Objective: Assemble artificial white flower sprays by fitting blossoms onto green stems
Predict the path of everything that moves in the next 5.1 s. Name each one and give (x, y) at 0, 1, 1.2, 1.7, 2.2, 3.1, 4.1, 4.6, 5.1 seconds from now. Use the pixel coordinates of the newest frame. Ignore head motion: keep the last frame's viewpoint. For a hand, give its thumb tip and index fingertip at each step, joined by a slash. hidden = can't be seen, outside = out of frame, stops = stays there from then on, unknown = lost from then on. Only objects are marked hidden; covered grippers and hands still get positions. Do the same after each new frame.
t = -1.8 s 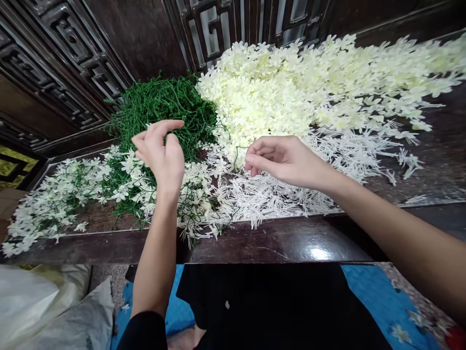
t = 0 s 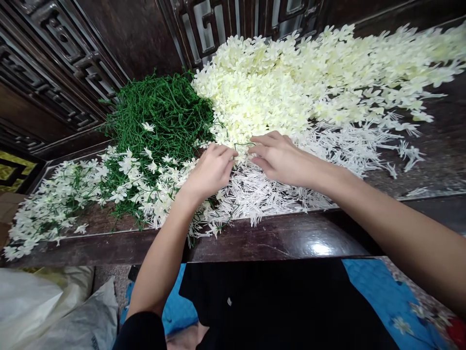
thin green branched stem: (238, 149) (226, 136) (223, 136) (227, 155) (225, 154) (228, 155) (228, 155) (225, 154) (220, 156)
small cream blossom: hidden hidden hidden (247, 149) (238, 149) (247, 153) (247, 150) (239, 151) (233, 147)
left hand: (232, 160)/(236, 159) (225, 146)/(230, 131) (229, 145)/(221, 123) (254, 165)/(246, 151) (245, 155)/(242, 145) (253, 161)/(243, 155) (246, 154)/(245, 151) (240, 154)/(240, 147) (239, 150)/(236, 148)
right hand: (252, 161)/(246, 155) (246, 156)/(241, 146) (255, 158)/(246, 157) (241, 157)/(245, 148) (249, 165)/(250, 159) (257, 158)/(247, 157) (244, 153)/(253, 148) (248, 160)/(251, 155) (246, 165)/(254, 160)

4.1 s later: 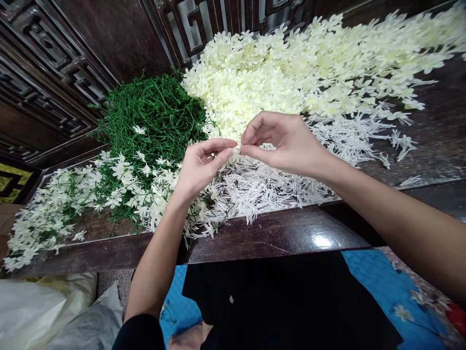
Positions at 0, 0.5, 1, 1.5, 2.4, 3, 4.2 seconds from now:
thin green branched stem: (218, 155) (216, 154) (212, 156) (215, 154) (217, 155) (218, 155) (226, 145)
small cream blossom: (237, 149) (230, 150) (225, 146) (235, 147) (236, 151) (235, 152) (241, 144)
white spiky stamen piece: (242, 149) (238, 151) (239, 158) (240, 149) (239, 151) (238, 152) (243, 142)
left hand: (237, 153)/(237, 149) (232, 153)/(232, 146) (231, 149)/(228, 147) (232, 144)/(236, 150) (237, 154)/(238, 150) (237, 156)/(238, 152) (223, 146)/(226, 134)
right hand: (234, 152)/(243, 146) (239, 159)/(242, 154) (237, 164)/(245, 158) (230, 154)/(249, 148) (233, 156)/(244, 152) (229, 157)/(244, 153) (230, 152)/(244, 151)

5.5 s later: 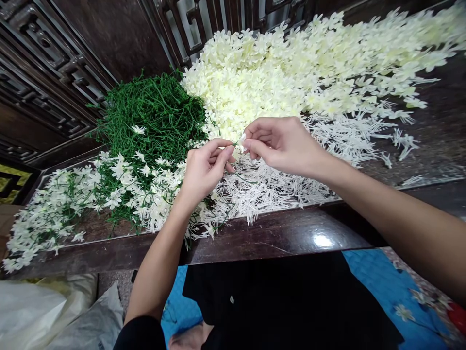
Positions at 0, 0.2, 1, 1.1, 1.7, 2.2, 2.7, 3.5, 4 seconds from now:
thin green branched stem: (233, 161) (231, 158) (232, 156) (228, 153) (216, 151) (220, 153) stops
small cream blossom: (242, 142) (242, 146) (242, 147) (241, 147) (235, 144) (239, 148) stops
white spiky stamen piece: (244, 140) (243, 144) (243, 145) (243, 145) (240, 144) (243, 146) (242, 151) (242, 150) (244, 148)
left hand: (233, 150)/(236, 151) (232, 150)/(235, 156) (233, 151)/(237, 153) (227, 148)/(233, 149) (230, 145)/(230, 151) (236, 151)/(233, 154) (238, 155)/(237, 158) (247, 153)/(236, 157) (236, 153)/(236, 156)
right hand: (238, 150)/(244, 150) (239, 153)/(243, 155) (236, 153)/(242, 157) (234, 153)/(242, 156) (228, 155)/(240, 151) (228, 157)/(244, 157) (234, 158)/(242, 162) (228, 162)/(236, 160) (230, 162)/(244, 161)

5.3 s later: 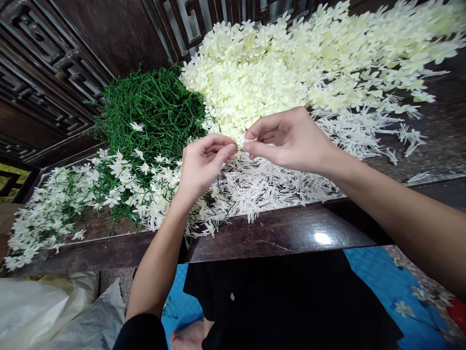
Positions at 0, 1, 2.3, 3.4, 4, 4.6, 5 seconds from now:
thin green branched stem: (228, 149) (235, 153) (229, 150) (194, 135) (203, 142) (204, 139) (204, 138)
small cream blossom: (244, 144) (243, 148) (243, 145) (177, 123) (188, 125) (196, 127) (193, 124)
white spiky stamen piece: (248, 141) (248, 145) (245, 142) (174, 121) (186, 123) (194, 125) (191, 122)
left hand: (237, 147)/(236, 149) (238, 148)/(237, 156) (233, 148)/(237, 155) (215, 135)/(218, 130) (211, 157)/(216, 160) (216, 148)/(217, 152) (219, 151)/(221, 144)
right hand: (230, 155)/(246, 154) (240, 154)/(246, 158) (239, 152)/(242, 154) (237, 162)/(234, 159) (239, 158)/(234, 152) (240, 164)/(242, 172) (240, 168)/(242, 175)

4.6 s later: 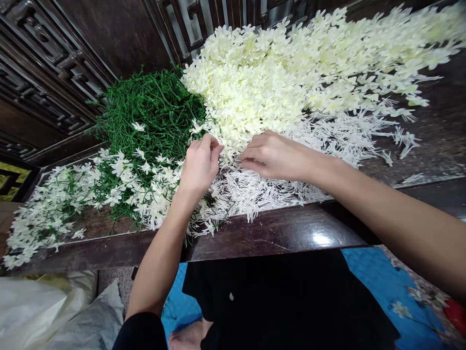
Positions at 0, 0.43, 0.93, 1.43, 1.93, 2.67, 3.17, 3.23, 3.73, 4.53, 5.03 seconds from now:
thin green branched stem: (205, 139) (204, 138) (210, 140) (213, 145) (215, 145) (217, 148) (214, 150) (215, 149) stops
small cream blossom: (197, 127) (194, 125) (203, 124) (206, 127) (207, 129) (207, 131) (207, 133) (207, 133) (210, 129) stops
small cream blossom: hidden (221, 147) (225, 145) (230, 149) (233, 150) (236, 149) (234, 149) (235, 150) (235, 151) (235, 147) (237, 153)
left hand: (217, 149)/(218, 152) (219, 151)/(221, 144) (224, 151)/(222, 143) (231, 153)/(232, 147) (236, 155)/(236, 148) (235, 153)/(237, 150) (246, 154)/(234, 154) (245, 154)/(234, 155) (249, 158)/(236, 151) (243, 146)/(233, 146) (250, 149)/(236, 150)
right hand: (240, 164)/(242, 172) (239, 168)/(241, 175) (233, 173)/(238, 173) (244, 171)/(240, 177) (245, 164)/(235, 167) (252, 158)/(239, 160) (250, 156)/(230, 152) (248, 156)/(233, 153) (244, 153)/(238, 159) (238, 151)/(236, 156) (239, 153)/(236, 159)

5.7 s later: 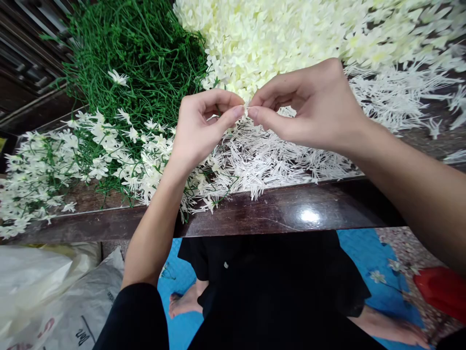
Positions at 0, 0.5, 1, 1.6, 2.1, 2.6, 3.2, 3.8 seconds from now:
thin green branched stem: (218, 105) (220, 104) (218, 104) (222, 105) (226, 108) (229, 113) (235, 106) (233, 108)
small cream blossom: (245, 110) (248, 109) (249, 101) (250, 103) (254, 105) stops
white spiky stamen piece: (250, 109) (251, 110) (255, 101) (261, 100) stops
left hand: (260, 104)/(244, 112) (266, 101)/(241, 112) (257, 98)/(240, 111) (268, 96)/(242, 115) (263, 107)/(246, 112) (243, 119)/(242, 103) (238, 110)/(242, 108) (234, 116)/(240, 118)
right hand: (250, 113)/(249, 125) (252, 113)/(253, 126) (241, 100)/(251, 112) (244, 119)/(247, 109) (245, 120)/(257, 110) (249, 114)/(250, 103) (249, 120)/(251, 114) (250, 114)/(256, 111)

